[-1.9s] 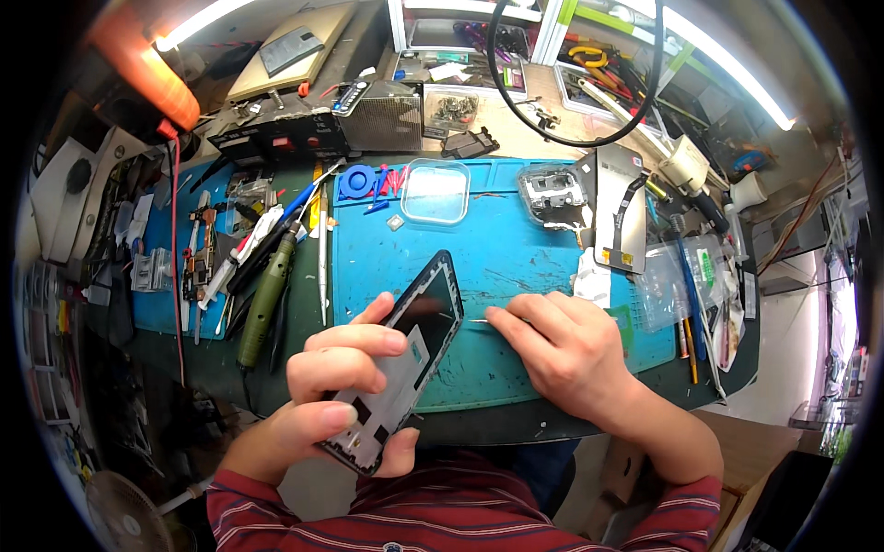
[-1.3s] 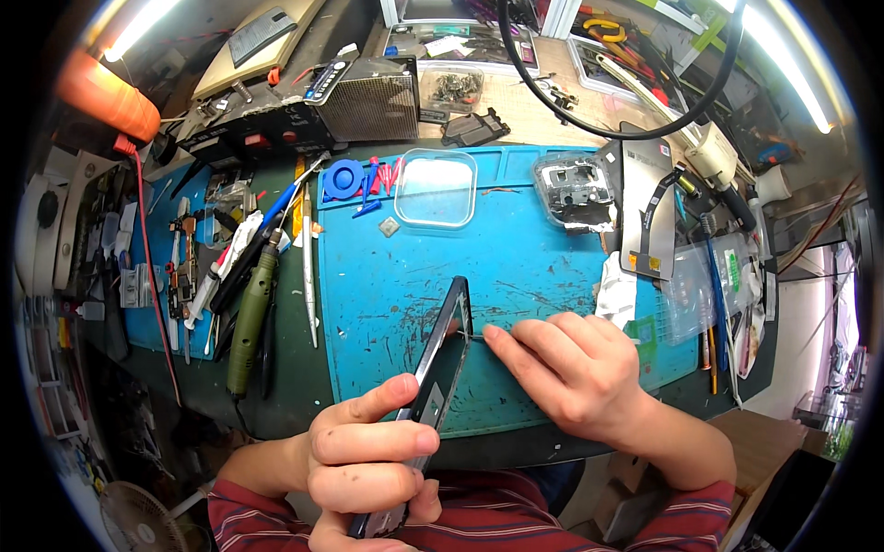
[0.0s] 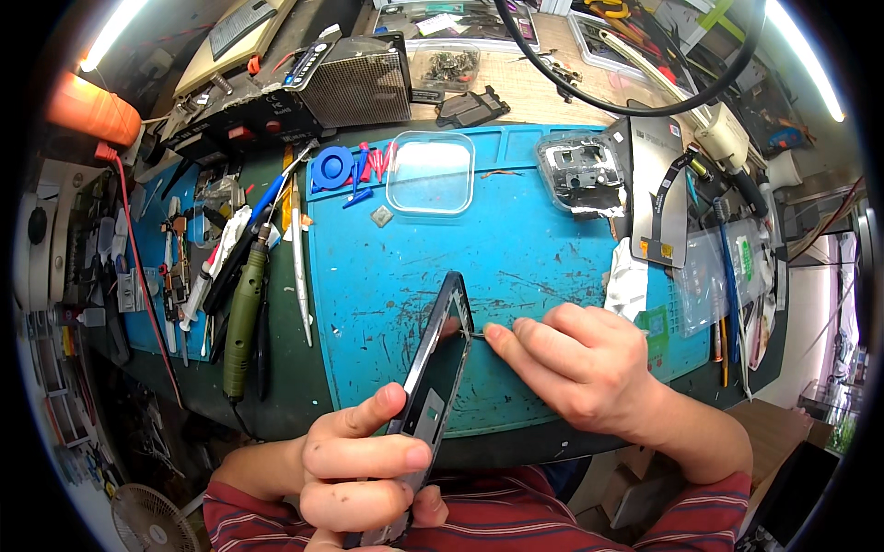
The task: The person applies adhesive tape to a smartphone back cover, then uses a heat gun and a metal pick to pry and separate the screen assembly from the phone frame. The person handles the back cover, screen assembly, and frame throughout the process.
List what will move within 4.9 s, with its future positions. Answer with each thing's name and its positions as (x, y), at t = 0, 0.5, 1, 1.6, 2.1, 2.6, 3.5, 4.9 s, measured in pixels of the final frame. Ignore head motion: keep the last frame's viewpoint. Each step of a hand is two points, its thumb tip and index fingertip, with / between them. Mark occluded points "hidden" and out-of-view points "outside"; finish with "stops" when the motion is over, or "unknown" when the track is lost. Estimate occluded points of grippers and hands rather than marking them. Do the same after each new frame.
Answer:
left hand: (460, 490)/outside (457, 491)/(409, 550) (465, 500)/outside (452, 483)/(417, 504) (464, 499)/(406, 527) (462, 488)/(426, 491) (464, 488)/(437, 503) (463, 486)/(432, 489)

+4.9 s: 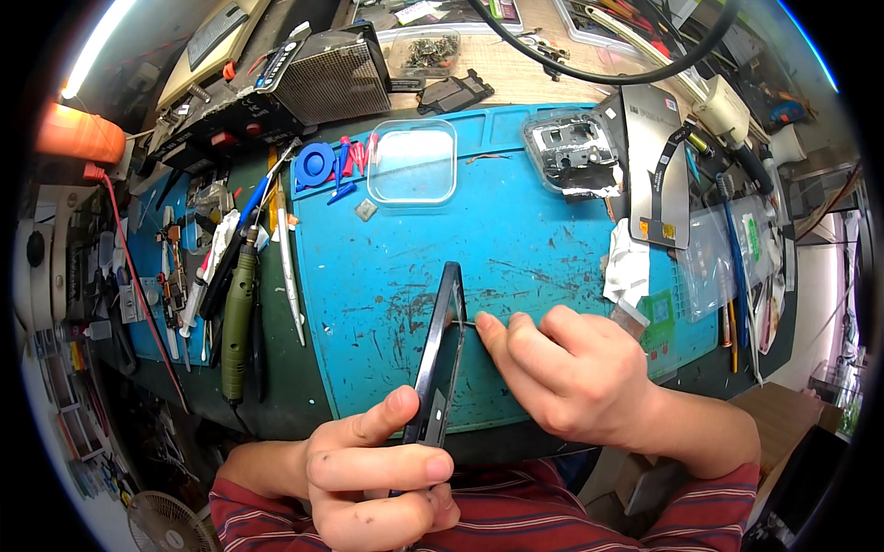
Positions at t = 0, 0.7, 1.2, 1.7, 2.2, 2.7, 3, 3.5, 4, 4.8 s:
black smartphone frame: (437, 379) (436, 378) (425, 387) (383, 382) (321, 418) (312, 348) (302, 345) (296, 355) (295, 365) (282, 375)
metal tweezers: (472, 324) (472, 323) (470, 331) (476, 389) (442, 334) (445, 371) (470, 372) (422, 373) stops
left hand: (459, 485)/(428, 487) (470, 504)/outside (470, 492)/outside (451, 462)/(342, 518) (289, 483)/(355, 269) (213, 384)/(325, 195) (247, 410)/(322, 197) (300, 490)/(327, 204) (333, 479)/(332, 216) (302, 496)/(319, 212)
right hand: (527, 357)/(495, 320) (519, 352)/(500, 328) (516, 351)/(509, 341) (426, 429)/(441, 412) (412, 362)/(408, 320) (494, 386)/(457, 364) (481, 386)/(443, 360) (470, 390)/(447, 369) stops

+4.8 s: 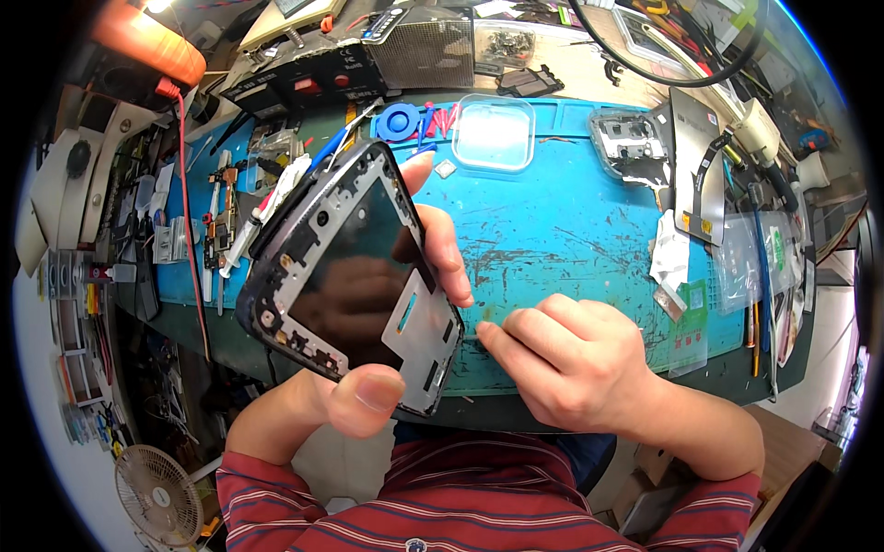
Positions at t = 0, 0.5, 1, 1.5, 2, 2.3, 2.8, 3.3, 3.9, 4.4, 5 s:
black smartphone frame: (370, 284) (375, 288) (373, 273) (367, 284) (371, 294) (405, 435) (400, 417) (405, 417) (401, 426) (373, 413) (416, 296)
metal tweezers: (477, 338) (476, 339) (551, 330) (576, 381) (587, 359) (526, 355) (469, 351) (467, 360) (465, 370) (500, 394) (549, 274)
left hand: (396, 395)/(413, 155) (414, 396)/(417, 162) (308, 281)/(403, 141) (234, 252)/(439, 129) (371, 359)/(388, 138) (470, 466)/(390, 490) (464, 465)/(362, 484) (469, 469)/(381, 497) (462, 460)/(366, 486) (447, 460)/(290, 485) (347, 224)/(474, 226)
right hand: (515, 355)/(505, 333) (524, 361)/(499, 330) (561, 357)/(526, 321) (579, 401)/(546, 375) (570, 387)/(552, 346) (536, 379)/(524, 352) (514, 371)/(499, 347) (510, 378)/(498, 359) (509, 380)/(495, 365) (441, 415)/(453, 417) (509, 298)/(530, 275)

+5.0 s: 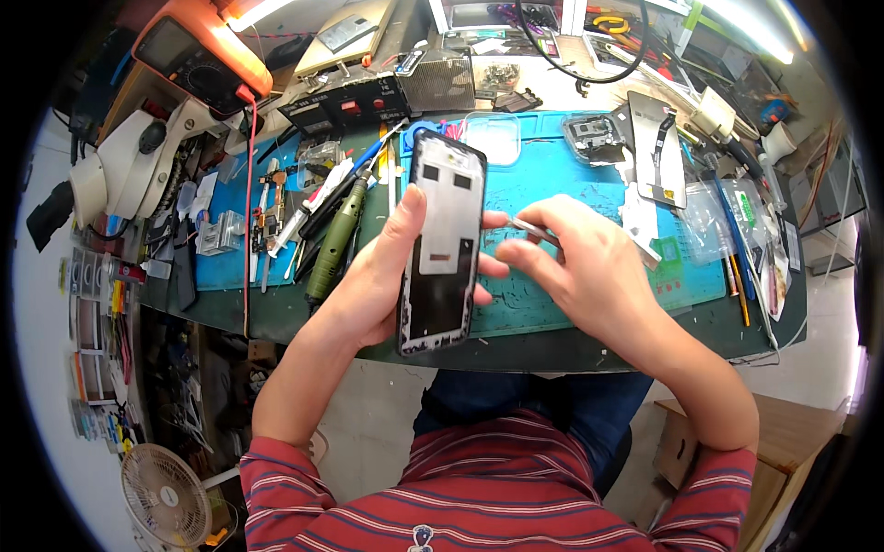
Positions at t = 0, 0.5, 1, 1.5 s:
black smartphone frame: (441, 243) (427, 233) stops
metal tweezers: (539, 233) (479, 311) (474, 309) (470, 318)
left hand: (399, 177)/(480, 202) (393, 181)/(467, 208) (387, 186)/(463, 207) (399, 196)/(467, 207)
right hand: (510, 251)/(526, 238) (513, 326)/(502, 307) (511, 324)/(499, 304) (509, 334)/(500, 318)

